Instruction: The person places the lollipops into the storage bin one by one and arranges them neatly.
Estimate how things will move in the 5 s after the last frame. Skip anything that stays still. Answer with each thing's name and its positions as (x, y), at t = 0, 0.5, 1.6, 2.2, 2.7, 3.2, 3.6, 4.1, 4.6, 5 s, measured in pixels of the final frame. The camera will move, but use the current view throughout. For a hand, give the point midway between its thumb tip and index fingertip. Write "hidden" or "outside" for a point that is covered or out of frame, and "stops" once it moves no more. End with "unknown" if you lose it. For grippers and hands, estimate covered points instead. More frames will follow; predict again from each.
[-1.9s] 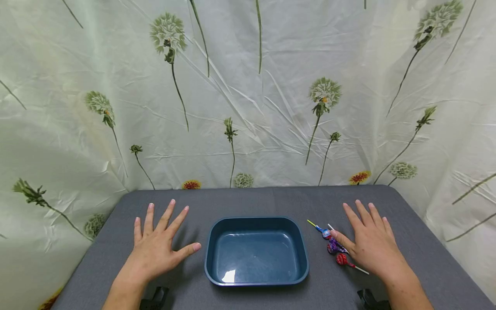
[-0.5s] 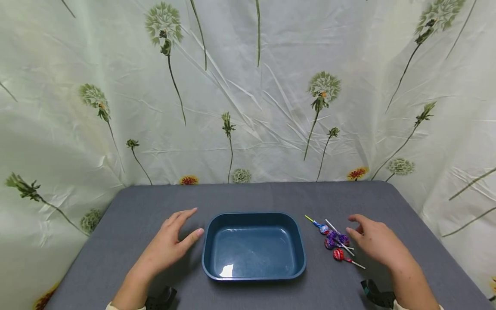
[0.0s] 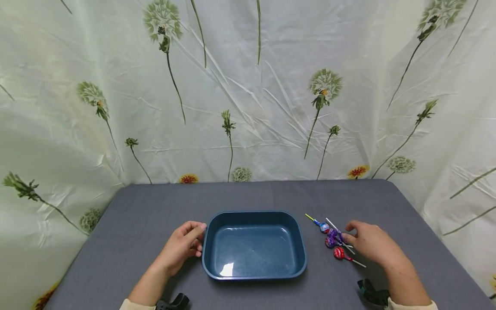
purple lollipop with white stick: (340, 235) (340, 233) (343, 228) (324, 218) (283, 210) (241, 213) (222, 231) (219, 241) stops
right hand: (343, 237) (345, 239) (345, 229) (326, 219) (285, 211) (240, 215) (221, 232) (217, 242) stops

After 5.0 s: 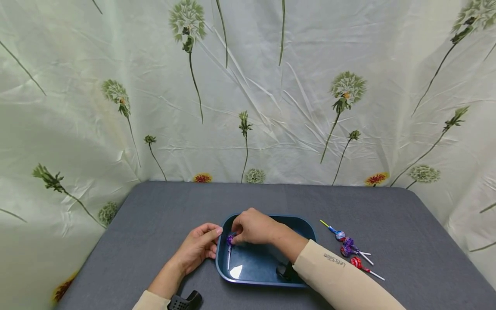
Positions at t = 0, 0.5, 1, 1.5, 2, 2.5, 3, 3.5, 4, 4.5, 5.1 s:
blue lollipop with yellow stick: (336, 232) (336, 232) (336, 232) (336, 232) (335, 238) (336, 236) (320, 214) (272, 204) (243, 232) (242, 245) (239, 247)
right hand: (229, 240) (251, 211) (329, 209) (340, 235) (337, 235) (337, 233) (320, 209) (272, 201) (241, 228) (238, 240) (236, 243)

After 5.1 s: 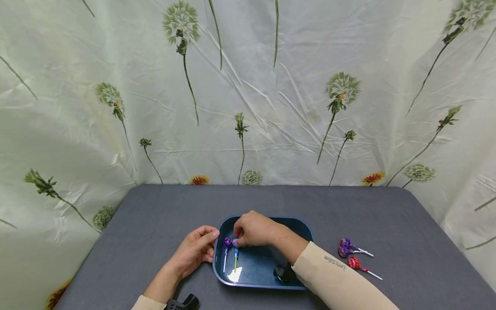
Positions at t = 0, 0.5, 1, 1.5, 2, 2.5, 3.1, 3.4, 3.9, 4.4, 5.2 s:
purple lollipop with white stick: (347, 245) (347, 245) (347, 245) (347, 245) (347, 245) (347, 245) (346, 246) (348, 247) (350, 245) (345, 229) (295, 202)
right hand: (233, 246) (233, 245) (242, 234) (302, 207) (342, 234) (345, 244) (342, 245) (343, 245) (346, 243) (341, 228) (291, 202)

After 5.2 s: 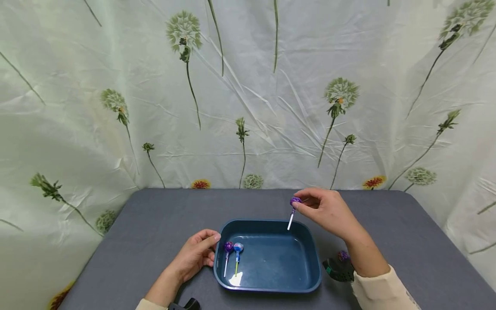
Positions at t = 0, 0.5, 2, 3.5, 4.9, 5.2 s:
purple lollipop with white stick: (295, 205) (260, 211) (248, 244) (248, 250) stops
right hand: (292, 205) (256, 210) (246, 246) (245, 251) (246, 248) (251, 229)

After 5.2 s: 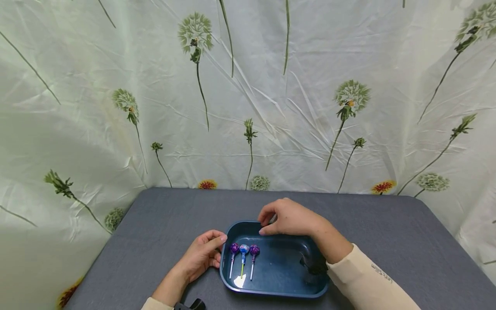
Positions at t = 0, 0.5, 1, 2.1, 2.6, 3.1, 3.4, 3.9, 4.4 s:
purple and pink lollipop with white stick: (354, 261) (354, 261) (354, 261) (354, 260) (361, 253) (356, 242) (346, 234) (317, 225) (287, 221)
right hand: (258, 231) (322, 213) (354, 252) (350, 259) (357, 253) (351, 241) (342, 233) (314, 223) (283, 221)

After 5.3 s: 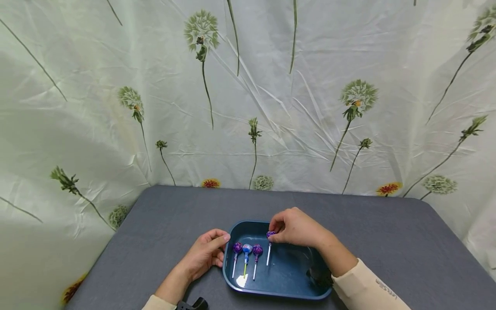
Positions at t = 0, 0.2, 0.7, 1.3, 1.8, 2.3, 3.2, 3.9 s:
purple and pink lollipop with white stick: (271, 238) (269, 241) (269, 249) (267, 253) stops
right hand: (268, 239) (266, 243) (267, 250) (266, 254) stops

